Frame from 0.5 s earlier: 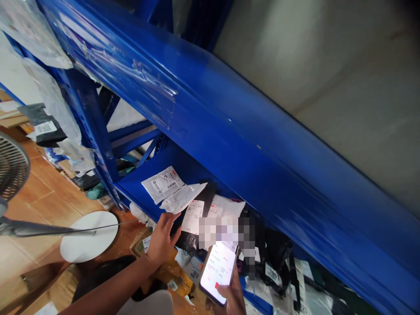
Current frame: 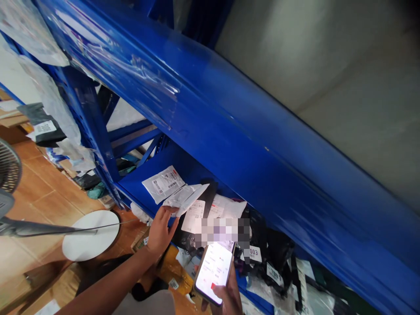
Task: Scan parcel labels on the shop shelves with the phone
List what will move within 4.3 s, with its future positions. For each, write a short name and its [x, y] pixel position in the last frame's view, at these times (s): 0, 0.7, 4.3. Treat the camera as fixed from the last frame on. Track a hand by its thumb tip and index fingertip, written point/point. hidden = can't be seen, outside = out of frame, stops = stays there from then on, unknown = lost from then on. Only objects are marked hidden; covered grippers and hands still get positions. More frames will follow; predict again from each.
smartphone: [215, 268] [214, 266] [194, 229]
left hand: [176, 215]/[178, 211] [176, 214]/[180, 209] [176, 213]/[183, 201]
right hand: [211, 282]/[227, 256] [213, 282]/[224, 252] [189, 248]/[206, 221]

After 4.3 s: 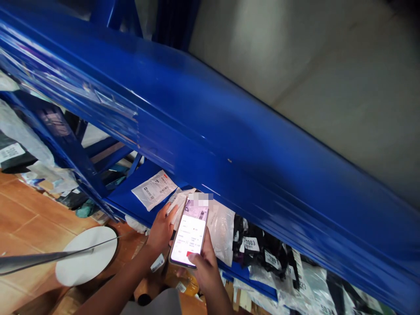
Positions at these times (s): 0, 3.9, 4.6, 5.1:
smartphone: [190, 233] [163, 234] [184, 245] [198, 249]
right hand: [187, 253]/[202, 223] [152, 253]/[180, 218] [180, 266]/[198, 236] [193, 266]/[210, 237]

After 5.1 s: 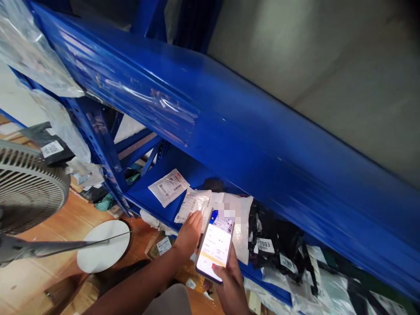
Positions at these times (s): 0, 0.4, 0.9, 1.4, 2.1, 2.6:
left hand: [202, 229]/[205, 217] [168, 199]/[168, 189] [187, 216]/[191, 211] [186, 221]/[191, 211] [184, 216]/[189, 210] [175, 201]/[174, 201]

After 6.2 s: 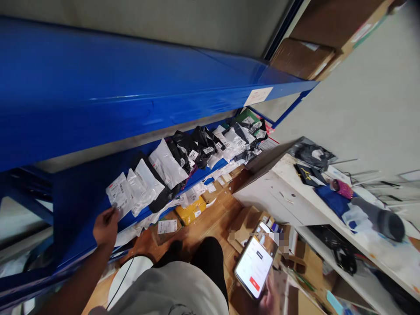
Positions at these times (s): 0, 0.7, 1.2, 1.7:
flat white mailer with printed label: [119, 195] [118, 212] stops
left hand: [118, 210]/[114, 210] [275, 314]/[267, 293] outside outside

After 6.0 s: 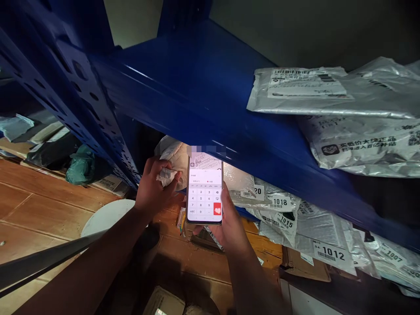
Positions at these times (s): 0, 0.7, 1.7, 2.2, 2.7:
right hand: [219, 189]/[210, 174] [216, 204]/[216, 179] [194, 207]/[211, 174] [194, 206]/[212, 174] [200, 215]/[212, 175]

